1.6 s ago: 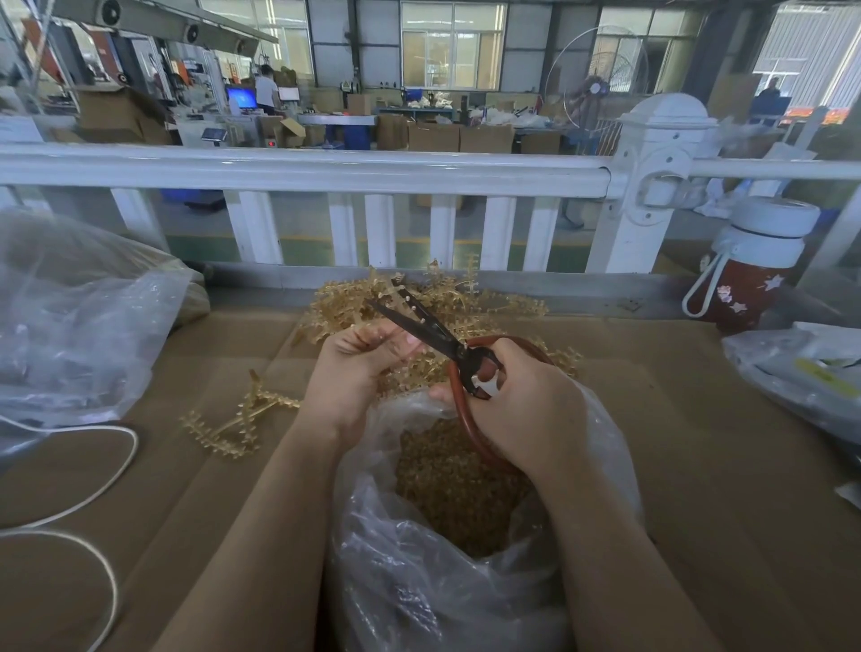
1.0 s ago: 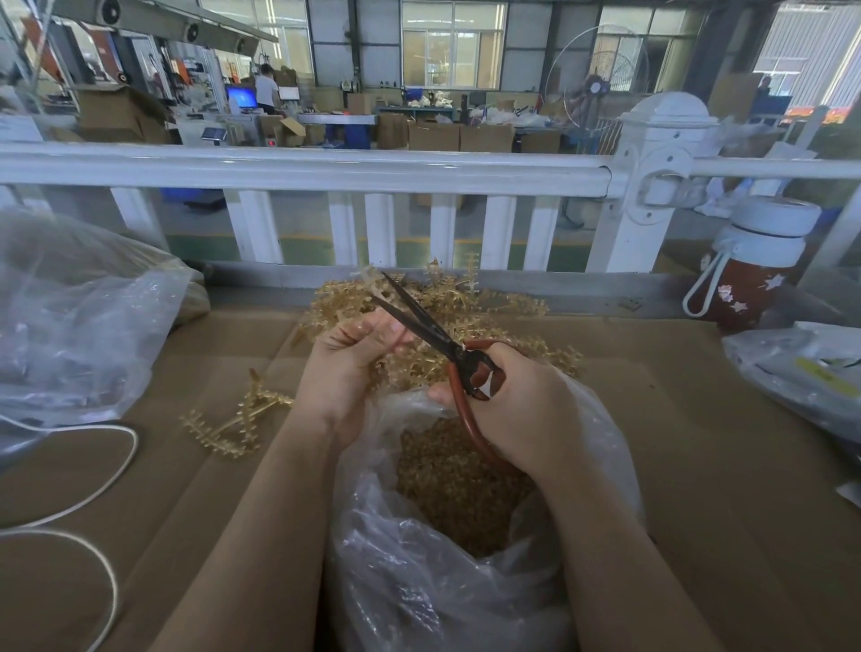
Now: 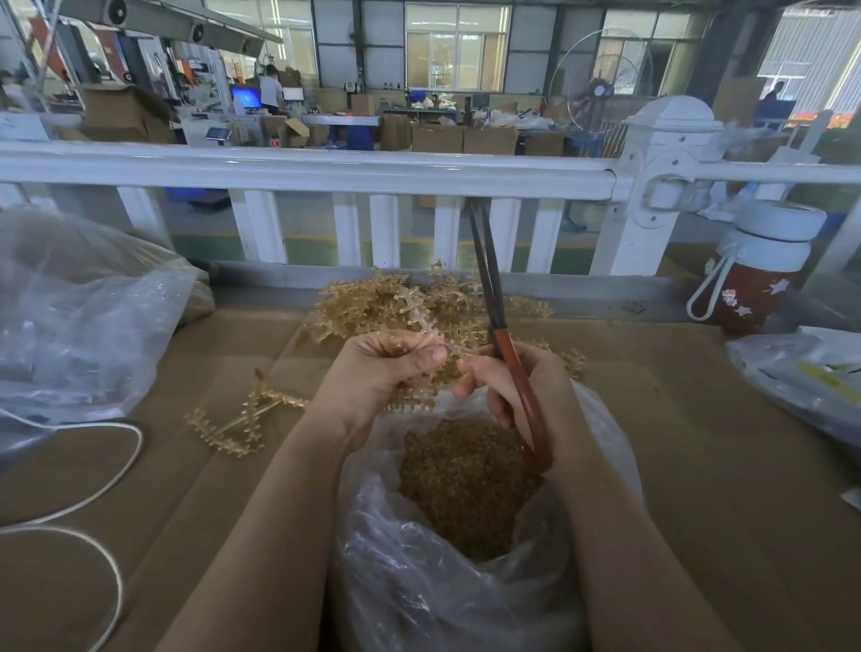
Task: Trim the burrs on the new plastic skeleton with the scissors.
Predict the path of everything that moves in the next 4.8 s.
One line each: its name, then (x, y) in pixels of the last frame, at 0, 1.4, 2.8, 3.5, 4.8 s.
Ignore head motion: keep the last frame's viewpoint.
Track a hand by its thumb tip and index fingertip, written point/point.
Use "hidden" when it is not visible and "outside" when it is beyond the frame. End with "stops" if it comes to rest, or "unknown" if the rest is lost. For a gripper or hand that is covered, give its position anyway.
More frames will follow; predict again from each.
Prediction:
red-handled scissors: (502, 339) (472, 361) stops
gold plastic branch skeleton: (433, 352) (415, 361) (417, 361) (416, 361) (413, 367)
left hand: (448, 354)/(449, 351) (410, 343)/(425, 345) (418, 349)/(435, 347) (420, 346)/(425, 354) (418, 347)/(430, 347)
right hand: (464, 361)/(465, 373) (440, 385)/(481, 368) (437, 383)/(485, 374) (443, 376)/(480, 370) (437, 382)/(475, 375)

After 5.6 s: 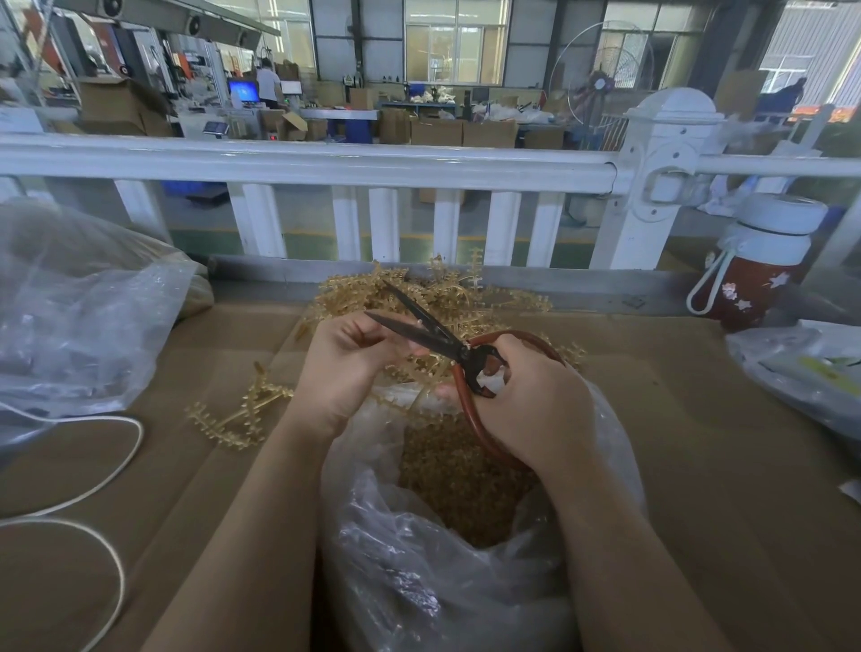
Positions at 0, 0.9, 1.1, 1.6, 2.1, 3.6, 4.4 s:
red-handled scissors: (470, 358) (469, 359) (468, 358) (480, 342) (550, 313) (474, 350) (465, 354)
gold plastic branch skeleton: (409, 358) (410, 358) (408, 357) (426, 364) (468, 336) (387, 307) (376, 304)
left hand: (416, 347)/(425, 338) (413, 340)/(421, 335) (412, 338)/(419, 336) (422, 341)/(428, 336) (449, 358)/(437, 341) (422, 329)/(410, 318) (420, 334)/(409, 324)
right hand: (441, 374)/(474, 364) (436, 373)/(474, 371) (432, 377)/(468, 367) (455, 360)/(468, 366) (501, 327)/(494, 340) (435, 374)/(466, 365) (428, 381)/(458, 360)

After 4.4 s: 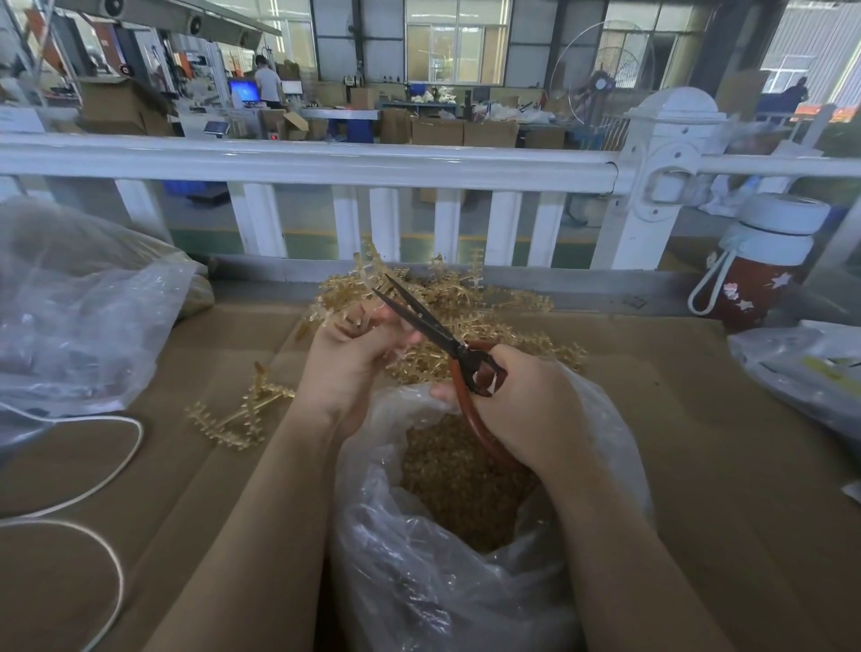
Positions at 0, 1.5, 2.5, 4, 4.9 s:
gold plastic branch skeleton: (377, 304) (387, 304) (413, 323) (397, 315) (399, 314)
left hand: (421, 334)/(410, 325) (407, 329)/(402, 326) (428, 334)/(427, 334) (415, 326)/(418, 327) (415, 323)/(419, 330)
right hand: (428, 381)/(459, 361) (430, 382)/(463, 365) (439, 359)/(463, 366) (433, 376)/(470, 360) (429, 372)/(469, 365)

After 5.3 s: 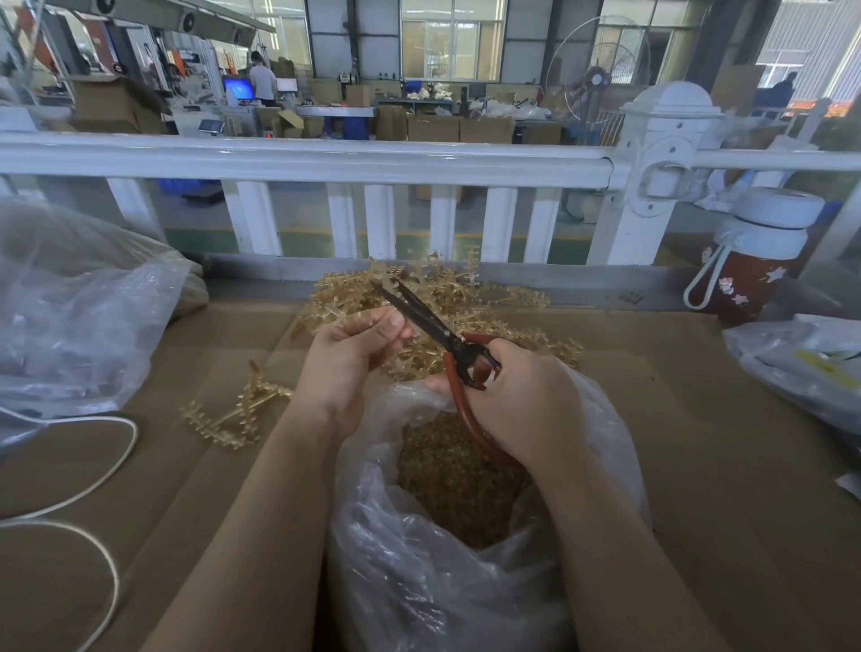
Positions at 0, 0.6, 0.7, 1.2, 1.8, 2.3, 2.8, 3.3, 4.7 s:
red-handled scissors: (461, 352) (468, 340) (476, 336) (467, 342) stops
gold plastic branch skeleton: (393, 312) (426, 328) (433, 328) (421, 337) (405, 334) (404, 334) (404, 331) stops
left hand: (404, 319)/(405, 322) (441, 344)/(440, 343) (444, 350)/(447, 347) (429, 344)/(435, 337) (408, 315)/(409, 341) (406, 315)/(418, 333) (406, 314)/(417, 328) (416, 320)/(423, 332) (417, 322)/(419, 331)
right hand: (426, 374)/(463, 361) (442, 351)/(455, 379) (450, 354)/(457, 373) (450, 358)/(458, 371) (420, 377)/(458, 357) (422, 379)/(471, 362) (432, 364)/(478, 370) (433, 365)/(475, 366) (441, 368)/(461, 356)

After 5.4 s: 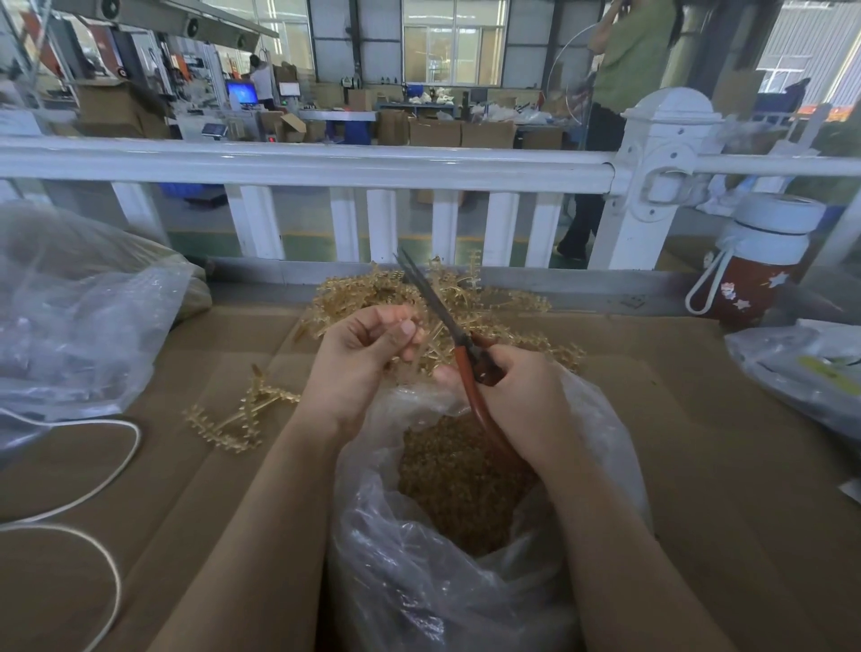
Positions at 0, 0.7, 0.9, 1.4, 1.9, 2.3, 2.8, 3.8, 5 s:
red-handled scissors: (465, 350) (516, 319) (506, 323) (491, 330) (470, 353) (468, 356) (466, 357) (466, 356) (470, 349)
gold plastic branch skeleton: (418, 331) (442, 344) (440, 338) (448, 351) (408, 327) (406, 328) (403, 324) (402, 327) (437, 351)
left hand: (413, 328)/(418, 320) (448, 357)/(442, 342) (463, 350)/(464, 359) (456, 361)/(454, 350) (428, 335)/(420, 326) (419, 332)/(413, 318) (416, 332)/(414, 326) (412, 335)/(414, 334) (441, 363)/(441, 354)
right hand: (429, 368)/(457, 379) (472, 339)/(474, 358) (465, 341)/(469, 357) (453, 356)/(461, 353) (432, 385)/(471, 367) (429, 387)/(473, 369) (434, 386)/(474, 381) (437, 378)/(471, 372) (441, 365)/(449, 380)

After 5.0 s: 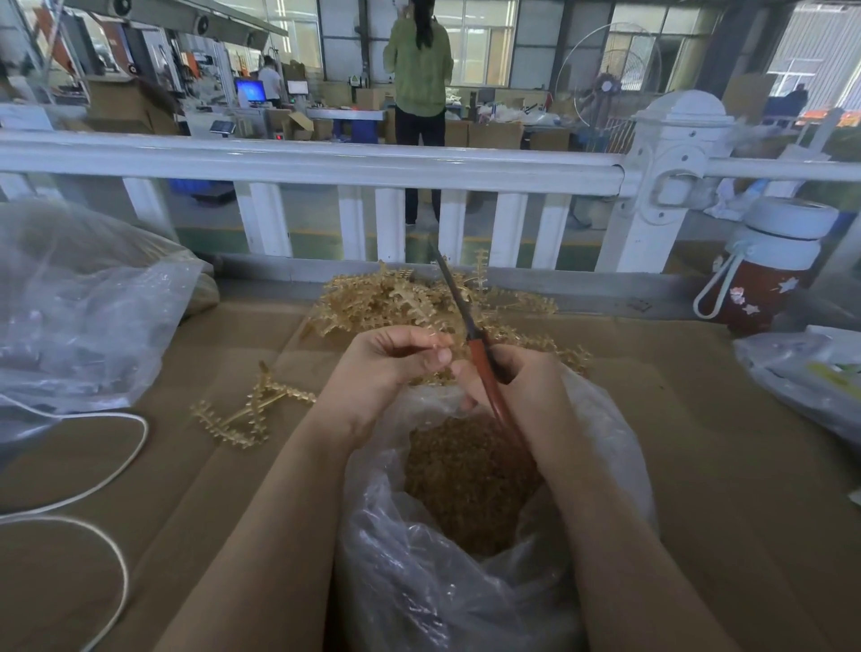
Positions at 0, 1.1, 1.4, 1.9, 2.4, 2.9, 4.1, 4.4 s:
gold plastic branch skeleton: (444, 350) (418, 327) (415, 326) (417, 326) (418, 326) (442, 335) (418, 333) (417, 332)
left hand: (449, 362)/(448, 353) (431, 328)/(440, 337) (424, 329)/(435, 342) (429, 324)/(438, 339) (427, 324)/(434, 340) (447, 351)/(449, 350) (424, 329)/(431, 333) (421, 329)/(428, 339)
right hand: (447, 364)/(456, 379) (432, 385)/(477, 360) (430, 388)/(477, 366) (443, 380)/(484, 372) (446, 370)/(490, 376) (451, 368)/(463, 378) (436, 382)/(484, 368) (439, 377)/(484, 371)

